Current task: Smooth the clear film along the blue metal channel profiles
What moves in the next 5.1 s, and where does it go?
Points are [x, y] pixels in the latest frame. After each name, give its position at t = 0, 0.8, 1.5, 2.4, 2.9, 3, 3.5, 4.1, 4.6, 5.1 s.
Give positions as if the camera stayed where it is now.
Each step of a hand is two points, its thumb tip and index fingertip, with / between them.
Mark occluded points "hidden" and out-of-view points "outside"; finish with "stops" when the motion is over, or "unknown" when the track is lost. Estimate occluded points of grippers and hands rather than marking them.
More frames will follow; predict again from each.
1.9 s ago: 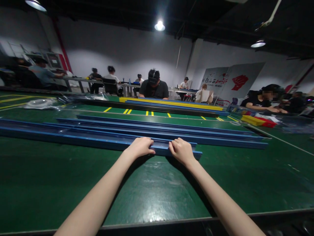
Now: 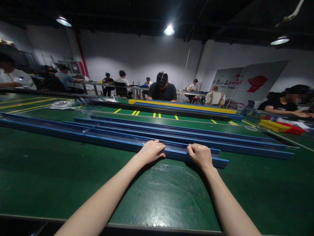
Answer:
blue metal channel with clear film: [115, 140] [116, 140] [116, 140] [116, 140] [118, 140] [119, 141] [123, 142] [129, 143] stops
right hand: [189, 145]/[191, 154] [189, 145]/[191, 154] [189, 145]/[191, 154] [174, 153]/[178, 154] [179, 153]/[183, 154] [183, 153]/[187, 154] [177, 154]/[182, 154] [183, 154]/[187, 155] [184, 154]/[187, 155] [181, 155]/[180, 151]

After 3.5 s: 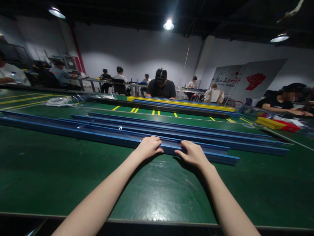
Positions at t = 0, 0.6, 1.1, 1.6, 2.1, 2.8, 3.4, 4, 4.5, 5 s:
blue metal channel with clear film: [123, 139] [129, 140] [130, 140] [131, 140] [131, 140] [131, 140] [131, 140] [131, 140] [133, 140] [141, 142]
right hand: [177, 151]/[182, 151] [183, 150]/[187, 152] [184, 151]/[187, 152] [181, 152]/[179, 148] [181, 151]/[179, 147] [181, 151]/[179, 147] [182, 151]/[181, 149] [181, 151]/[183, 151] [173, 149]/[176, 149] [184, 150]/[189, 152]

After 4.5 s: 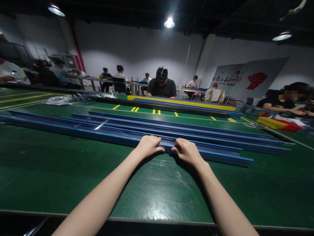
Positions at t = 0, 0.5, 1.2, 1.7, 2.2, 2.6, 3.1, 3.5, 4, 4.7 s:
blue metal channel with clear film: [132, 139] [140, 141] [143, 141] [145, 141] [147, 141] stops
right hand: [173, 147]/[176, 148] [184, 149]/[188, 151] [174, 148]/[178, 149] [181, 146]/[185, 151] [183, 147]/[188, 151] [183, 147]/[187, 151] [183, 147]/[188, 151] [183, 147]/[187, 150] [183, 148]/[188, 151] [175, 151]/[175, 147]

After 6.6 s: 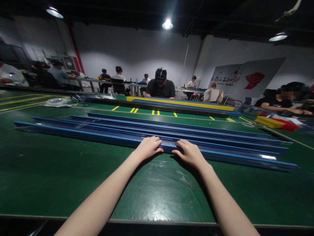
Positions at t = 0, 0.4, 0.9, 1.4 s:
blue metal channel with clear film: [159, 144] [161, 144] [169, 146] [170, 146]
right hand: [175, 150]/[176, 147] [178, 149]/[182, 150] [185, 150]/[188, 151] [180, 150]/[179, 147]

